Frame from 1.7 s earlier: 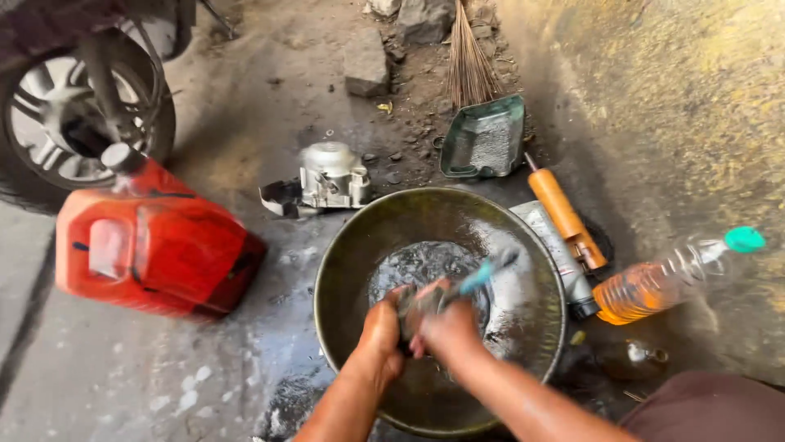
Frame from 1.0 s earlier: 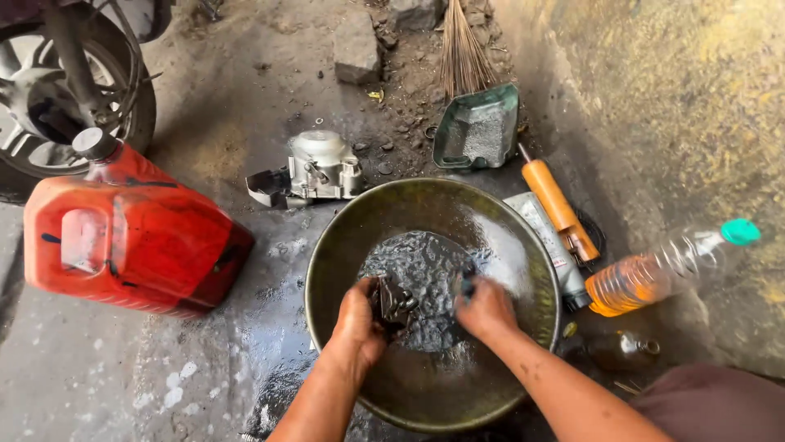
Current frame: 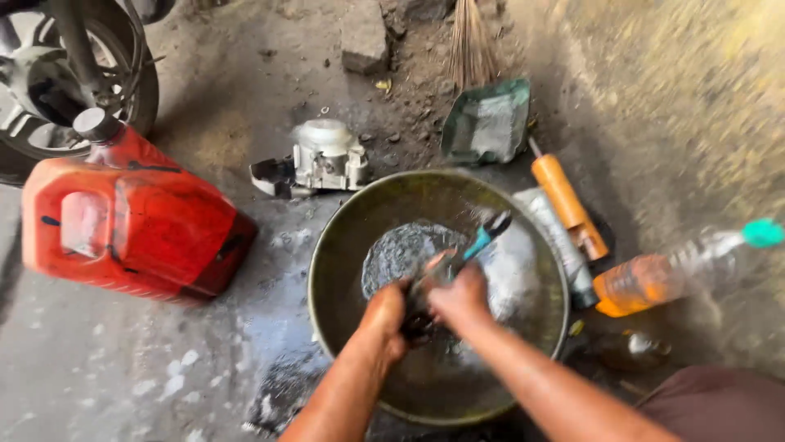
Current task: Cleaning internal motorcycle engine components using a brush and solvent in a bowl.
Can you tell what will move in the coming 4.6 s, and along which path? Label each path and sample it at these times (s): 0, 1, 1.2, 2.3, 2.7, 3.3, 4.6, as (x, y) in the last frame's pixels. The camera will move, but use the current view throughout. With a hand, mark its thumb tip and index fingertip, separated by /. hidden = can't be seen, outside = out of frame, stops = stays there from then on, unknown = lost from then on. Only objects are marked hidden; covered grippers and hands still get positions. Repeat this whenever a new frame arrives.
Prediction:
paintbrush with teal and black handle: (460, 258) (446, 273) (461, 248) (443, 262) (426, 271) (456, 255) (417, 283)
dark finned metal engine part: (415, 317) (396, 308) (417, 312) (391, 304) (385, 312) (416, 319) (409, 305)
left hand: (399, 284)/(418, 288) (381, 273)/(412, 288) (386, 280)/(417, 286) (383, 277)/(408, 281) (379, 287)/(403, 288) (380, 286)/(405, 283) (392, 270)/(406, 273)
right hand: (408, 292)/(420, 274) (415, 295)/(410, 276) (419, 293)/(415, 273) (407, 294)/(411, 276) (402, 291)/(405, 275) (420, 277)/(422, 270) (412, 297)/(410, 284)

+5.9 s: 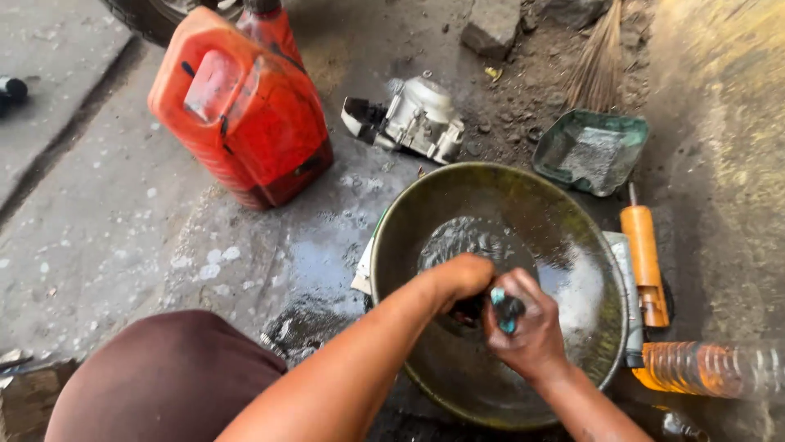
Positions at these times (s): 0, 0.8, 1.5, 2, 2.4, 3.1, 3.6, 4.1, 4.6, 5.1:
paintbrush with teal and black handle: (503, 307) (586, 279) (548, 268) (539, 249) (512, 280) (538, 254) (509, 255) (527, 258) (537, 258) (527, 248)
dark finned metal engine part: (469, 307) (506, 284) (478, 285) (463, 268) (456, 271) (483, 288) (460, 274) (468, 289) (464, 279) (463, 294)
left hand: (497, 275)/(506, 285) (503, 261)/(520, 252) (489, 256)/(498, 267) (462, 245)/(480, 240) (456, 243)/(469, 240) (476, 259)/(492, 254) (465, 253)/(478, 245) (460, 252)/(475, 251) (461, 249)/(477, 248) (453, 260)/(471, 267)
right hand: (506, 293)/(504, 282) (522, 270)/(530, 263) (505, 281)/(514, 271) (496, 258)/(502, 254) (504, 296)/(511, 282) (501, 263)/(500, 261) (492, 265)/(495, 262) (492, 263)/(498, 255) (510, 275)/(518, 273) (487, 261)/(493, 258)

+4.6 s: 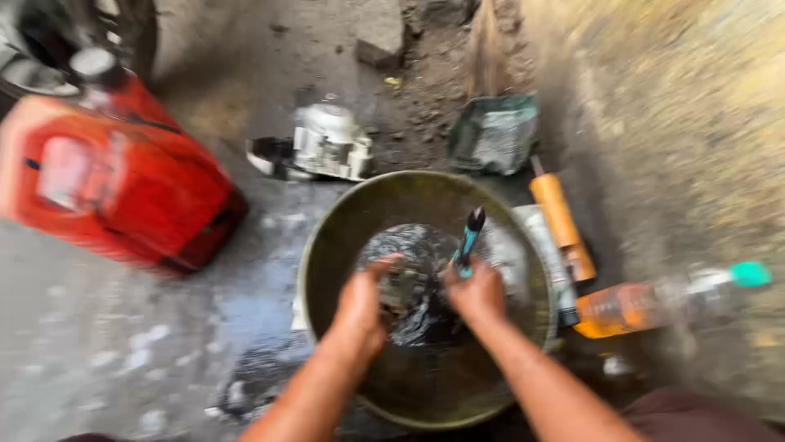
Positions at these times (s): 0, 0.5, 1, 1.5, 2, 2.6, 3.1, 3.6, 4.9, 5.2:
paintbrush with teal and black handle: (465, 252) (448, 248) (432, 258) (447, 260) (436, 261) (452, 248) (468, 253) (469, 239) (463, 264) (474, 261)
dark finned metal engine part: (397, 295) (405, 307) (395, 305) (402, 308) (394, 313) (405, 313) (410, 303) (406, 301) (413, 313) (418, 310)
left hand: (386, 266)/(402, 260) (387, 276)/(407, 277) (386, 276)/(405, 280) (384, 274)/(404, 280) (394, 283)/(412, 289) (390, 279)/(411, 284) (389, 276)/(407, 283) (392, 277)/(415, 279) (410, 316)/(398, 275) (408, 306)/(414, 280)
right hand: (444, 275)/(452, 271) (413, 272)/(419, 267) (420, 277)/(422, 273) (417, 283)/(423, 286) (423, 276)/(427, 275) (413, 282)/(419, 273) (416, 294)/(418, 286) (436, 257)/(446, 273) (426, 284)/(433, 282) (434, 282)/(444, 276)

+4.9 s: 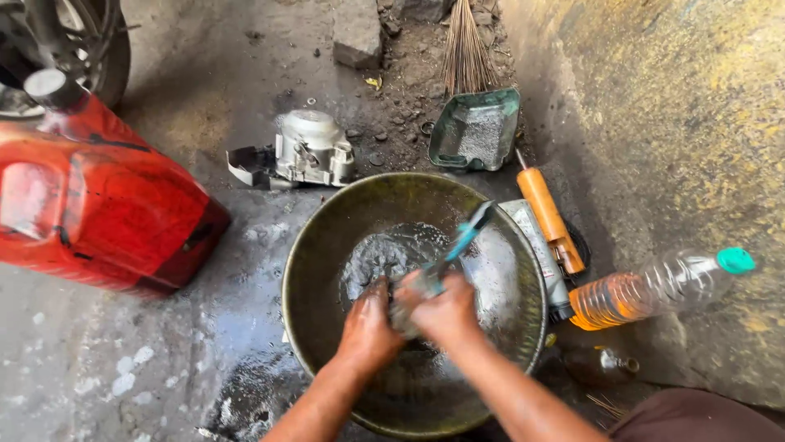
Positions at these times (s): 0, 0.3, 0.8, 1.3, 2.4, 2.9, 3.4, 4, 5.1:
paintbrush with teal and black handle: (444, 262) (456, 257) (449, 265) (441, 275) (446, 266) (446, 280) (446, 298) (475, 284) (442, 275)
dark finned metal engine part: (399, 314) (403, 311) (391, 305) (405, 309) (378, 289) (392, 297) (405, 311) stops
left hand: (395, 318)/(381, 277) (392, 309)/(396, 282) (377, 269)/(398, 272) (374, 267)/(392, 270) (361, 264)/(380, 267) (365, 262)/(389, 263) (386, 267)/(396, 266) (394, 272)/(407, 270) (409, 276)/(432, 277)
right hand: (408, 285)/(416, 282) (417, 281)/(427, 274) (420, 284)/(427, 268) (403, 288)/(405, 278) (422, 292)/(418, 280) (405, 300)/(405, 288) (407, 301)/(412, 288) (465, 282)/(475, 298) (426, 278)/(433, 267)

